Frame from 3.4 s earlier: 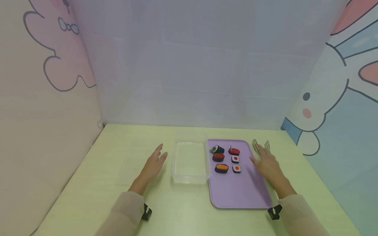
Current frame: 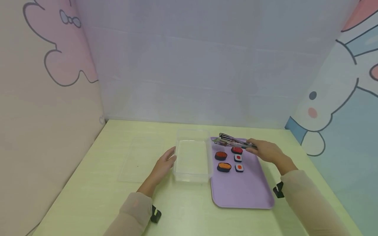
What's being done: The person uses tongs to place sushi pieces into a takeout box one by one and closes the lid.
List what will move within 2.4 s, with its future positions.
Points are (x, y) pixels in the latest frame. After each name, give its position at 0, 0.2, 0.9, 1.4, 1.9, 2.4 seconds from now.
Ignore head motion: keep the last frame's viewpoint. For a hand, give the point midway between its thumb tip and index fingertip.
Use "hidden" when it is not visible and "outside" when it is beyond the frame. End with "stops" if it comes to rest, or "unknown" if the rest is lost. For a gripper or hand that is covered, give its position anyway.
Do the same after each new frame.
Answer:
metal tongs: (234, 142) (235, 139) (208, 137) (200, 140) (198, 142) (221, 137)
cone-shaped sushi hand roll: (220, 141) (219, 138) (193, 138) (187, 142) stops
right hand: (244, 147) (245, 144) (220, 141) (210, 142) (209, 144) (228, 141)

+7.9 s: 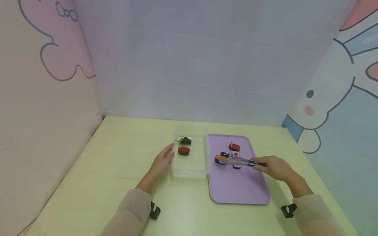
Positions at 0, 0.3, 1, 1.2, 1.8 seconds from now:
metal tongs: (242, 161) (241, 151) (207, 151) (203, 153) (198, 155)
orange roe oval sushi: (221, 160) (219, 150) (188, 154) (184, 156) (183, 160)
right hand: (252, 164) (251, 156) (218, 153) (212, 154) (206, 155)

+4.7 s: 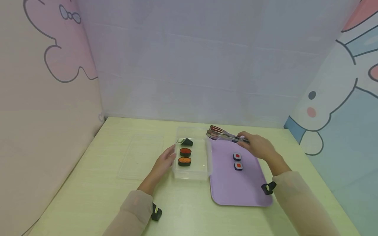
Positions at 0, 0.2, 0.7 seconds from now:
metal tongs: (227, 136) (221, 136) (214, 137)
bright red garnished sushi: (213, 134) (206, 134) (201, 136)
right hand: (237, 141) (230, 140) (223, 140)

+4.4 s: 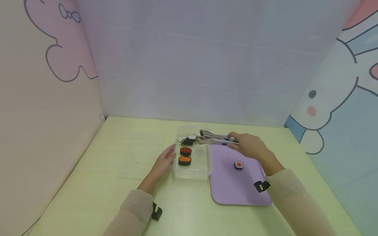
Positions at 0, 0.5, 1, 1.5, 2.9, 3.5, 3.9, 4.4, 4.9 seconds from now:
metal tongs: (218, 139) (212, 142) (215, 139) (243, 147) (252, 158) (239, 146) (225, 144) (215, 151) (214, 152)
square maki with red center: (202, 139) (198, 142) (198, 148) stops
square maki with orange center: (239, 165) (239, 165) (239, 165) (239, 165) (236, 156) (222, 144) (208, 144) (199, 152) (198, 153)
right hand: (227, 143) (220, 145) (225, 144) (253, 152) (262, 164) (249, 150) (235, 148) (225, 155) (224, 155)

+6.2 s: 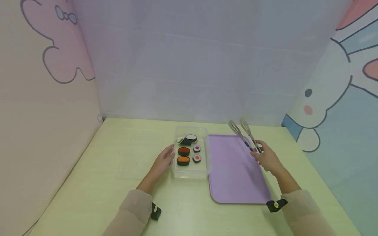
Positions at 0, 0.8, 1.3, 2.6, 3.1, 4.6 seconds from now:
metal tongs: (249, 139) (263, 149) (264, 152) hidden (263, 155) (263, 155)
left hand: (173, 148) (173, 148) (173, 148) (170, 146) (143, 142) (128, 150)
right hand: (253, 147) (266, 153) (266, 156) unknown

